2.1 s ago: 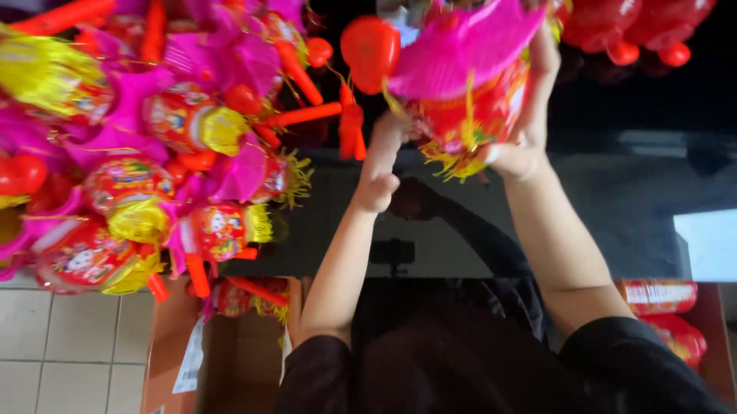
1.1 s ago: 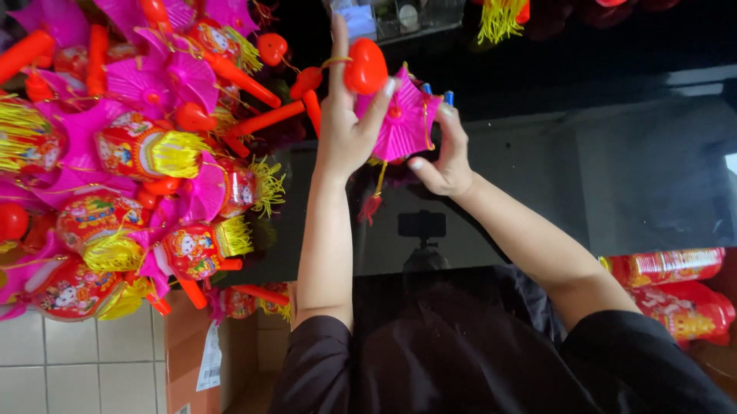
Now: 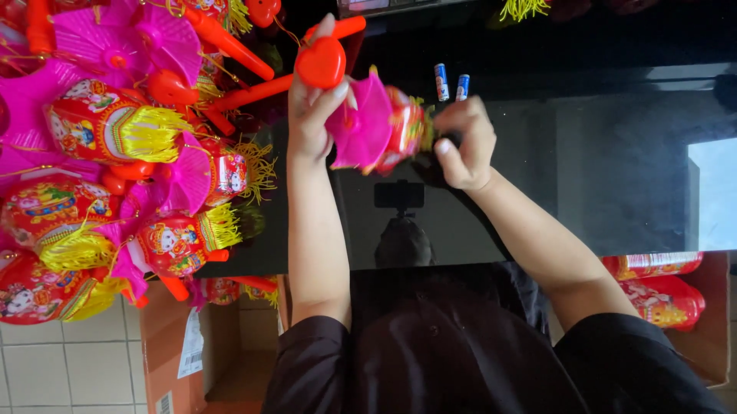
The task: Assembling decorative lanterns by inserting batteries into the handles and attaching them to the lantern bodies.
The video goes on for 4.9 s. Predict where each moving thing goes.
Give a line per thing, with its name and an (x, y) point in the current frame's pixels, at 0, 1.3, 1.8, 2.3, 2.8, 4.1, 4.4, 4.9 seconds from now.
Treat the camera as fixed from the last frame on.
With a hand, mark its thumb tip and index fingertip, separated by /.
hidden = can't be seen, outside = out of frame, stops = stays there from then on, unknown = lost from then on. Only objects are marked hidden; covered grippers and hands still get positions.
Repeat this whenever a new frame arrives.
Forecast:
red lantern with pink roof and yellow tassel: (378, 124) (368, 143) (361, 142) (417, 109) (418, 90) (378, 76) (369, 72) (363, 72)
red tube lantern handle: (343, 28) (367, 36) (357, 39) (376, 30) (349, 54) hidden hidden hidden
left hand: (347, 88)/(331, 32) (354, 76)/(358, 85) (332, 79)/(338, 47) (354, 81)/(363, 23) (433, 125)/(401, 49) (402, 89)/(345, 35) (388, 86)/(309, 30) (387, 84)/(304, 29)
right hand: (439, 147)/(437, 128) (407, 152)/(416, 140) (412, 151)/(416, 125) (444, 131)/(427, 84) (423, 143)/(416, 76) (417, 133)/(395, 146) (414, 145)/(394, 161) (405, 140)/(422, 122)

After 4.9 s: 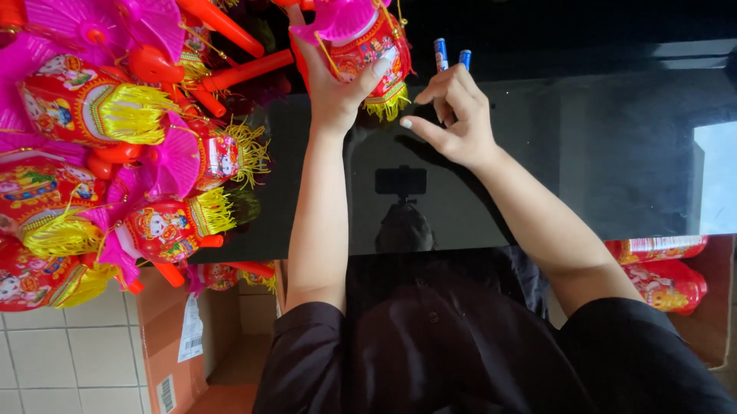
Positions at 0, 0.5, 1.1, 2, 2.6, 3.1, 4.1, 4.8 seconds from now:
red lantern with pink roof and yellow tassel: (359, 46) (359, 48) (422, 59) (411, 107) (432, 96) (421, 85) (394, 80) (415, 95)
red tube lantern handle: hidden hidden outside (436, 13) outside outside outside outside
left hand: (385, 58)/outside (381, 55)/outside (449, 98)/outside (450, 118)/(381, 47) (460, 120)/(388, 41) (447, 123)/(377, 41) (431, 98)/(342, 17) (467, 143)/(388, 29)
right hand: (403, 120)/(421, 100) (403, 118)/(409, 122) (396, 133)/(410, 133) (417, 175)/(410, 106) (398, 138)/(419, 137) (393, 135)/(405, 136) (396, 142)/(395, 116) (407, 145)/(416, 107)

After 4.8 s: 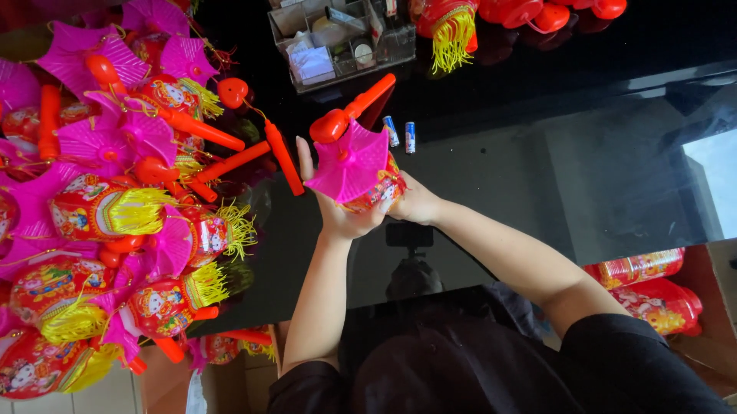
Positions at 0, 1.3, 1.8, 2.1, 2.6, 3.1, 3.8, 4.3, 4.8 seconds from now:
red lantern with pink roof and yellow tassel: (357, 170) (330, 158) (323, 146) (316, 145) (310, 145) (345, 149) (337, 147) (368, 163) (338, 148)
red tube lantern handle: (370, 97) (415, 139) (420, 137) (416, 137) (412, 140) (427, 137) (420, 152) (431, 134) (421, 142)
left hand: (407, 201)/(327, 126) (347, 164)/(315, 134) (359, 159)/(305, 131) (350, 155)/(296, 130) (344, 152)/(286, 131) (378, 182)/(322, 142) (366, 171)/(317, 143) (378, 198)/(352, 147) (362, 173)/(320, 138)
right hand: (374, 206)/(374, 174) (430, 126)/(406, 134) (432, 122)/(402, 135) (426, 125)/(402, 140) (419, 131)/(399, 138) (404, 163)/(399, 134) (400, 172)/(396, 172) (407, 153)/(401, 137) (399, 156)/(397, 145)

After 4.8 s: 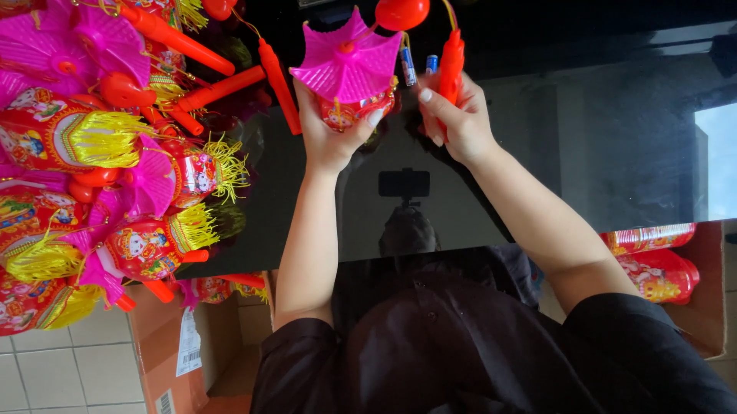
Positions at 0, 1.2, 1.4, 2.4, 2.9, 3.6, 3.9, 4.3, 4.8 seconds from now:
red lantern with pink roof and yellow tassel: (350, 78) (368, 103) (399, 116) (347, 89) (340, 87) (329, 85) (334, 84) (339, 86) (344, 85)
red tube lantern handle: (449, 78) (471, 83) (474, 68) (443, 77) (437, 79) (432, 80) (428, 85) (431, 87) (436, 83)
left hand: (377, 112)/(328, 63) (374, 145)/(350, 79) (397, 160)/(379, 72) (341, 106)/(330, 65) (337, 111)/(319, 66) (322, 113)/(303, 66) (324, 113)/(308, 66) (337, 108)/(314, 66) (357, 110)/(321, 65)
right hand: (420, 94)/(419, 80) (455, 89)/(435, 95) (439, 93)/(437, 72) (457, 69)/(425, 92) (447, 74)/(413, 89) (437, 79)/(428, 66) (437, 82)/(418, 99) (438, 86)/(419, 94) (443, 80)/(420, 90)

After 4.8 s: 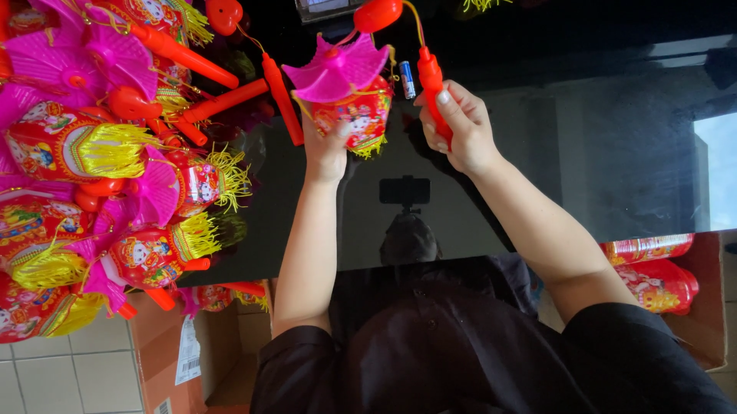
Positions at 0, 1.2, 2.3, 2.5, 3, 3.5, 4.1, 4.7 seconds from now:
red lantern with pink roof and yellow tassel: (346, 98) (375, 184) (353, 152) (334, 155) (279, 161) stops
red tube lantern handle: (435, 97) (476, 161) (433, 156) (442, 137) (448, 135) (447, 128) (435, 128) (424, 114)
left hand: (359, 122)/(323, 79) (401, 214)/(368, 148) (377, 168)/(339, 137) (353, 161)/(309, 151) (443, 138)/(429, 137) (432, 110)/(442, 98) (424, 111)/(421, 89) (388, 92)/(389, 80)
right hand: (442, 94)/(420, 104) (446, 194)/(445, 150) (435, 138)/(418, 135) (438, 116)/(422, 122) (446, 117)/(439, 144) (445, 121)/(439, 143) (437, 130)/(436, 144) (453, 130)/(456, 119)

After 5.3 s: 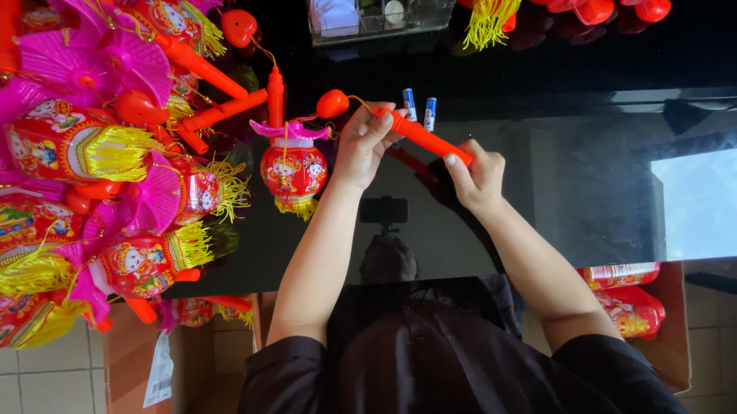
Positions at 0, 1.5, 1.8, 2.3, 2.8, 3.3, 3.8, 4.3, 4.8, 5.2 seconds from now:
red tube lantern handle: (428, 140) (420, 144) (420, 140) (430, 126) (386, 124) (377, 125) (393, 131) (409, 134) (389, 128) (389, 129)
blue and white AA battery: (409, 105) (409, 105) (409, 105) (409, 105) (409, 105) (401, 106) (430, 89) (432, 109) hidden hidden
left hand: (389, 115)/(393, 104) (382, 109)/(385, 104) (383, 109)/(386, 105) (370, 105)/(382, 109) (385, 109)/(372, 112) (368, 103)/(369, 115) (382, 109)/(377, 120) (399, 112)/(385, 124) (379, 102)/(373, 117) (379, 102)/(373, 118)
right hand: (453, 158)/(453, 158) (430, 163)/(432, 140) (432, 158)/(436, 139) (437, 154)/(434, 135) (416, 154)/(427, 116) (396, 111)/(418, 105) (428, 88)/(423, 85) (418, 121)/(425, 110) (426, 105)/(453, 108) (421, 115)/(434, 109)

